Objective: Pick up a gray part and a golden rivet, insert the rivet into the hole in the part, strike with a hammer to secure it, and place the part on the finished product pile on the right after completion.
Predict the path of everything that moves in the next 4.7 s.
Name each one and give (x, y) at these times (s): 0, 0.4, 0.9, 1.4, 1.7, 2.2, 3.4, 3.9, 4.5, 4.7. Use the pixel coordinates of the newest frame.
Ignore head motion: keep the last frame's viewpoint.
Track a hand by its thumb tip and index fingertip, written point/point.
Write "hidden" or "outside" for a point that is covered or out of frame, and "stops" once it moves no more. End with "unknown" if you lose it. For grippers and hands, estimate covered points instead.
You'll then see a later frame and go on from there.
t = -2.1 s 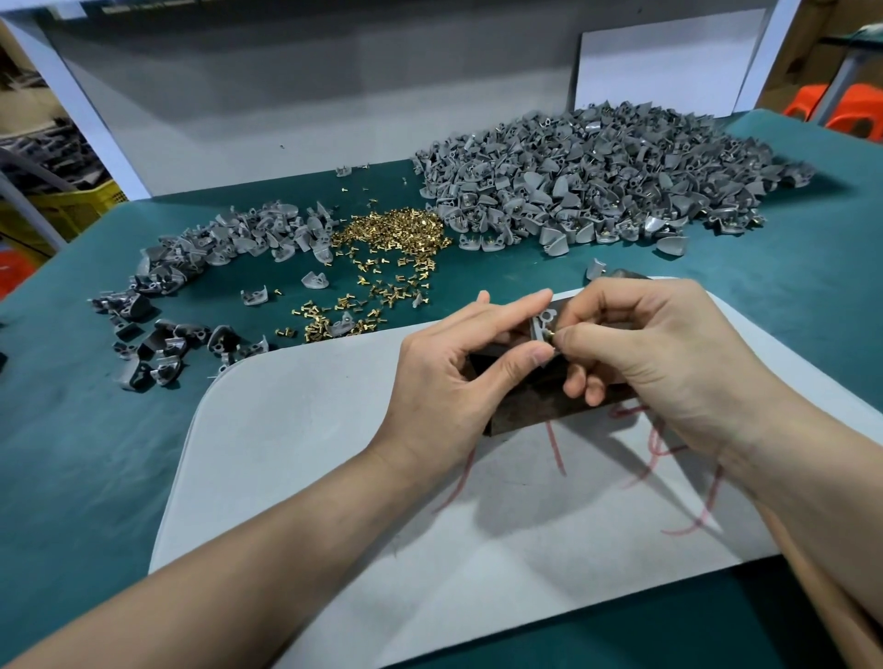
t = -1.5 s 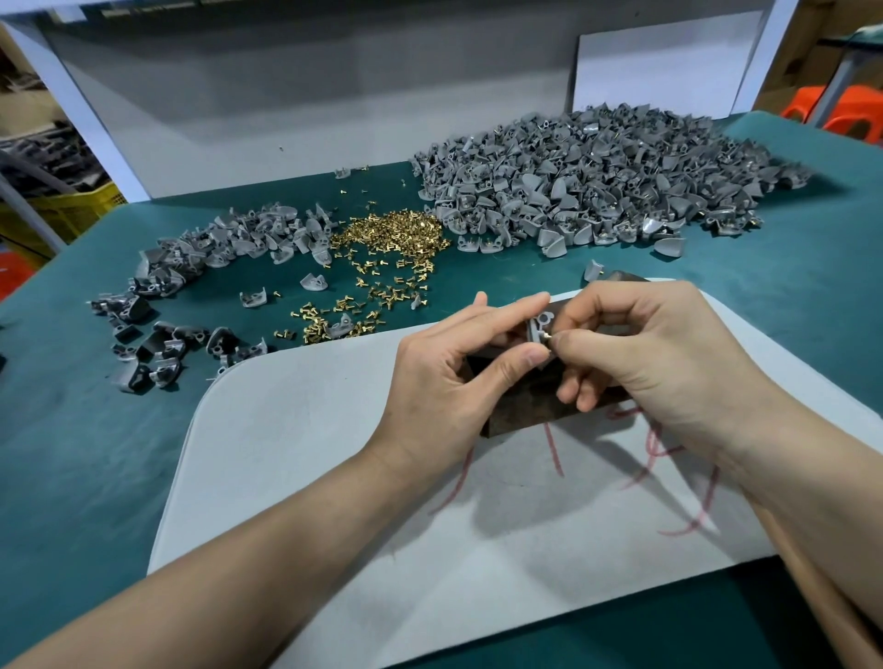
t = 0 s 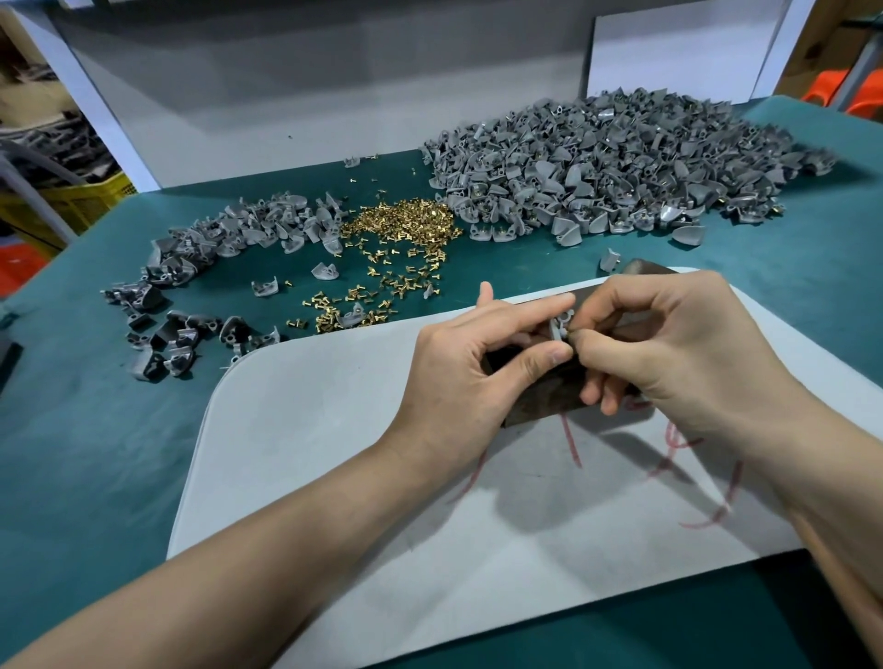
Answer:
left hand: (557, 346)/(556, 295) (569, 341)/(577, 289) (572, 348)/(570, 298) (577, 347)/(572, 292) (574, 344)/(575, 286) (572, 342)/(577, 290) (571, 348)/(568, 301) (572, 345)/(564, 307) (572, 350)/(573, 307) (575, 346)/(575, 298)
right hand: (563, 337)/(573, 350) (586, 327)/(575, 341) (557, 336)/(563, 346) (571, 348)/(566, 353) (578, 344)/(569, 342) (561, 330)/(575, 340) (561, 338)/(584, 348) (564, 340)/(584, 347) (562, 343)/(583, 355) (563, 335)/(577, 347)

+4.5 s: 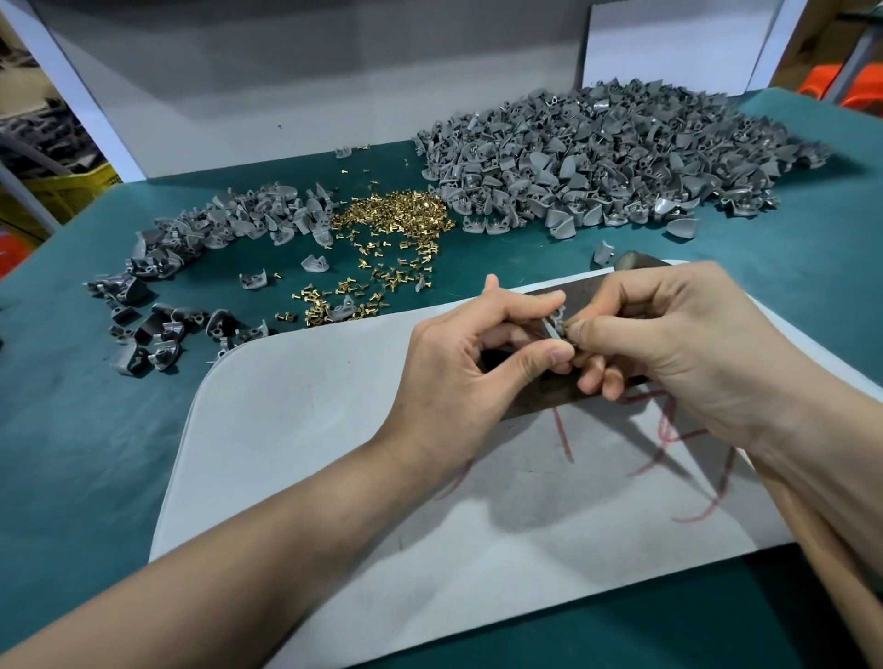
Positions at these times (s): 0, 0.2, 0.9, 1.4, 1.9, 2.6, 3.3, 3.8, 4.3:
golden rivet: (566, 328) (564, 322) (561, 312) (539, 317) (548, 317) (550, 317) hidden hidden hidden
wooden-handled hammer: (785, 502) (785, 502) (785, 502) outside outside (839, 489) (817, 485) (810, 492) (798, 474)
left hand: (567, 344)/(568, 300) (570, 340)/(570, 291) (564, 343)/(549, 301) (537, 335)/(528, 322) (526, 324)/(529, 318) (526, 324)/(527, 323) (527, 328)/(531, 331) stops
right hand: (556, 337)/(578, 348) (558, 329)/(572, 341) (669, 240)/(656, 283) (672, 278)/(696, 282) (587, 258)/(622, 273) (585, 243)/(595, 308) (553, 264)/(601, 337) (555, 245)/(592, 322) (572, 244)/(600, 316)

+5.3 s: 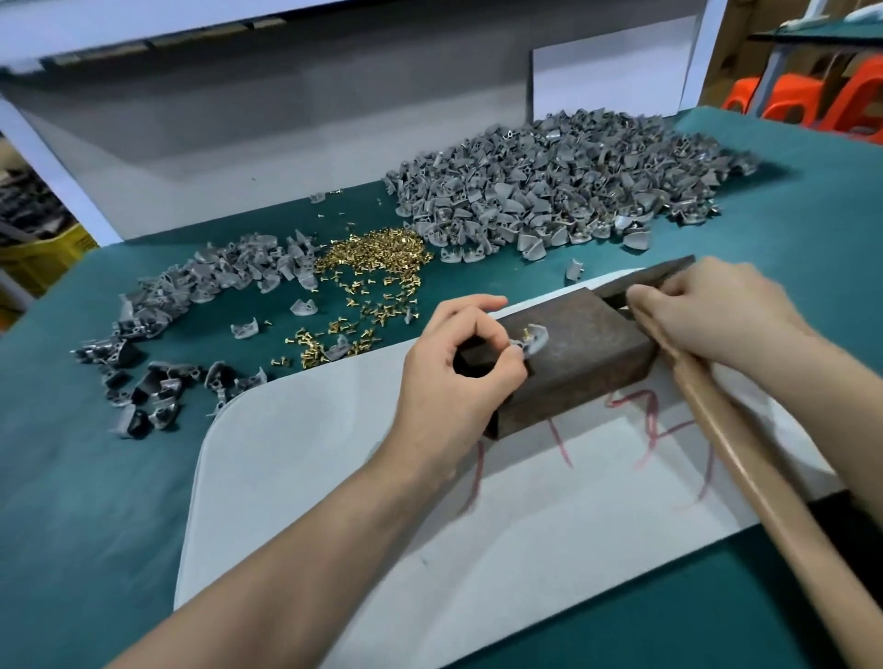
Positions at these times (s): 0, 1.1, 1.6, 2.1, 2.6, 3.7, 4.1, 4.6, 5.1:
wooden-handled hammer: (731, 441) (725, 460) stops
gray plastic part: (244, 330) (244, 330) (245, 325) (246, 321) (284, 328) (450, 305) (549, 291) (562, 276) (567, 274)
golden rivet: hidden hidden hidden hidden hidden hidden (585, 271) (573, 286) (575, 286)
left hand: (517, 354)/(509, 363) (483, 345)/(509, 334) (258, 330)/(259, 308) (254, 322)/(264, 327) (301, 345)/(307, 343) (559, 284)/(540, 278) (548, 299)/(572, 265) (570, 304)/(572, 277) (565, 299)/(572, 266)
right hand: (634, 289)/(656, 327) (582, 275)/(626, 171) (521, 345)/(504, 311) (523, 336)/(500, 306) (523, 331)/(505, 306) (557, 292)/(573, 288) (580, 271)/(588, 275) (570, 288)/(577, 289) (570, 286)/(576, 292)

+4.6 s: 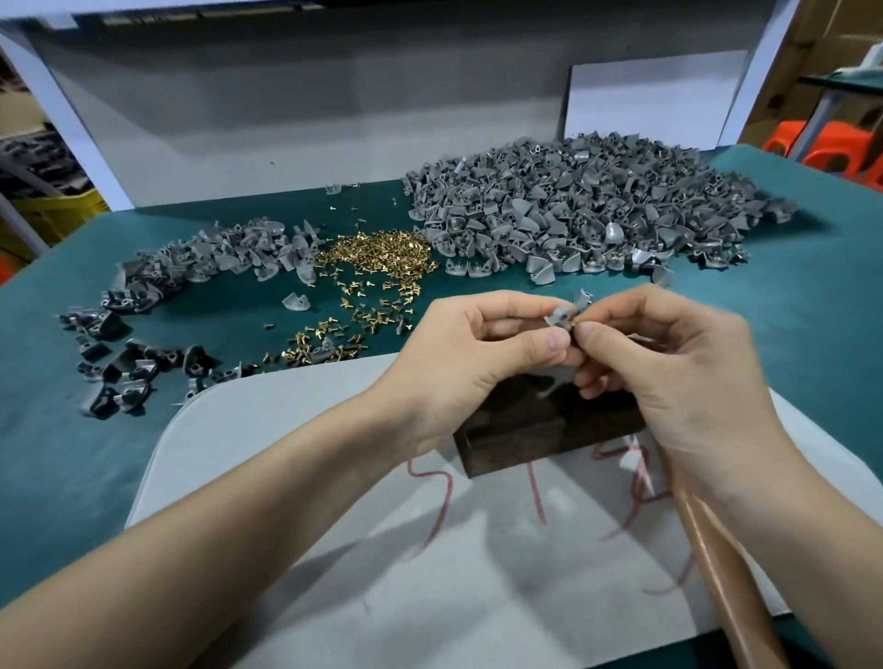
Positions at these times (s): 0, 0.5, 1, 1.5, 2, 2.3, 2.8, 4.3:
right hand: (571, 328)/(577, 332) (571, 326)/(576, 334) (572, 322)/(572, 330) (568, 339)/(578, 349) (566, 339)/(582, 350) (566, 344)/(577, 356) (565, 337)/(575, 352) (580, 346)/(577, 348)

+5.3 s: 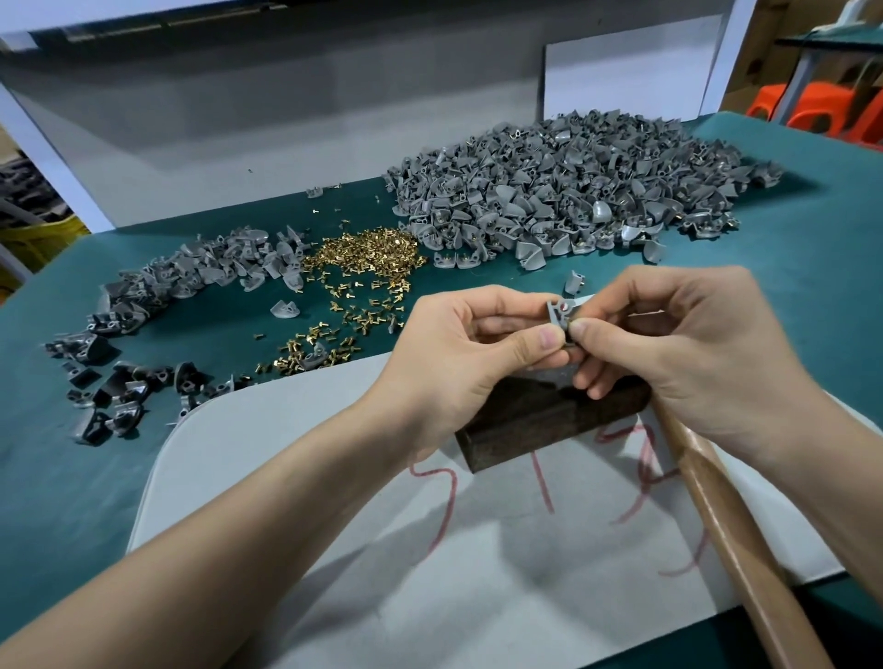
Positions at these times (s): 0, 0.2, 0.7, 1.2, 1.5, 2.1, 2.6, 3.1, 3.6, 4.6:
wooden-handled hammer: (720, 508) (720, 508) (720, 508) (720, 508) (720, 508) (777, 509) (872, 546) (779, 551) (772, 508) (792, 482)
gray plastic part: (559, 316) (558, 312) (554, 301) (558, 305) (556, 304) (506, 369) (500, 367) (502, 365) (503, 373) (503, 362)
golden rivet: (568, 326) (566, 324) (572, 309) (570, 316) (568, 310) (506, 361) (501, 357) (502, 356) (504, 363) (503, 354)
left hand: (561, 341)/(567, 310) (556, 339)/(567, 308) (554, 326)/(559, 295) (557, 332)/(562, 303) (557, 325)/(564, 289) (501, 374)/(506, 367) (486, 369)/(488, 368) (487, 370)/(485, 369) (485, 373)/(485, 373) (485, 365)/(484, 369)
right hand: (561, 328)/(574, 338) (560, 326)/(572, 335) (576, 318)/(577, 315) (568, 324)/(576, 323) (603, 294)/(611, 301) (636, 334)/(680, 356) (571, 288)/(607, 358) (518, 291)/(568, 360) (515, 291)/(570, 356) (505, 267)/(560, 325)

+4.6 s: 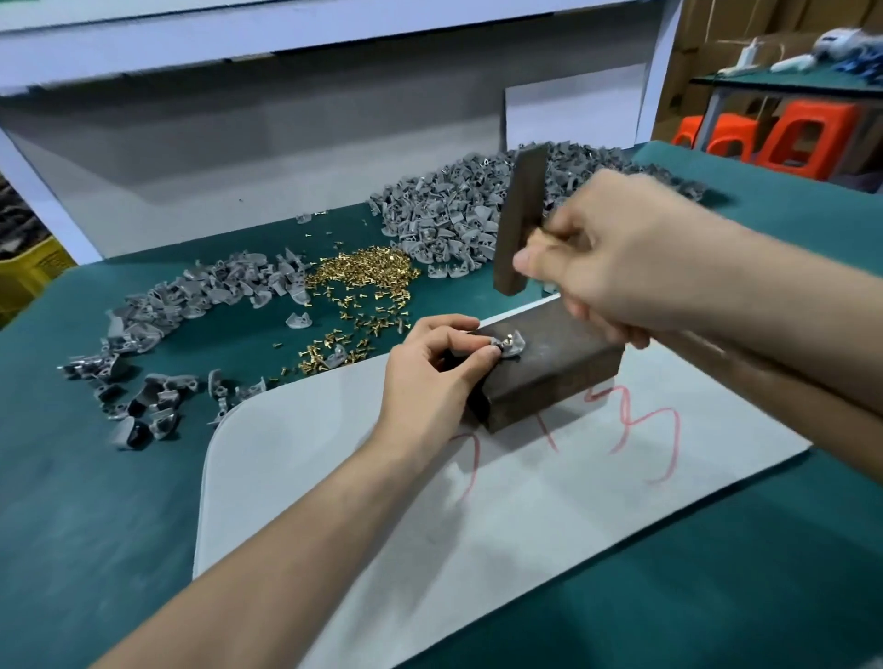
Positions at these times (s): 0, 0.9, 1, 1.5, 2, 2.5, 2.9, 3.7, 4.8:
wooden-handled hammer: (717, 367) (704, 343) (706, 360) (703, 353) (697, 351) (677, 358) (688, 361) (695, 398) (649, 411)
left hand: (494, 350)/(496, 350) (499, 356)/(502, 360) (498, 357)/(502, 361) (504, 355)/(509, 367) (490, 356)/(495, 363) (486, 357)/(486, 357) (486, 357)/(486, 359) (487, 359)/(487, 362) (308, 297)/(319, 284)
right hand: (514, 264)/(559, 303) (588, 265)/(583, 298) (591, 282)/(587, 310) (594, 280)/(587, 309) (584, 269)/(583, 309) (505, 278)/(558, 324) (515, 271)/(570, 318) (512, 290)/(566, 338) (588, 291)/(614, 298)

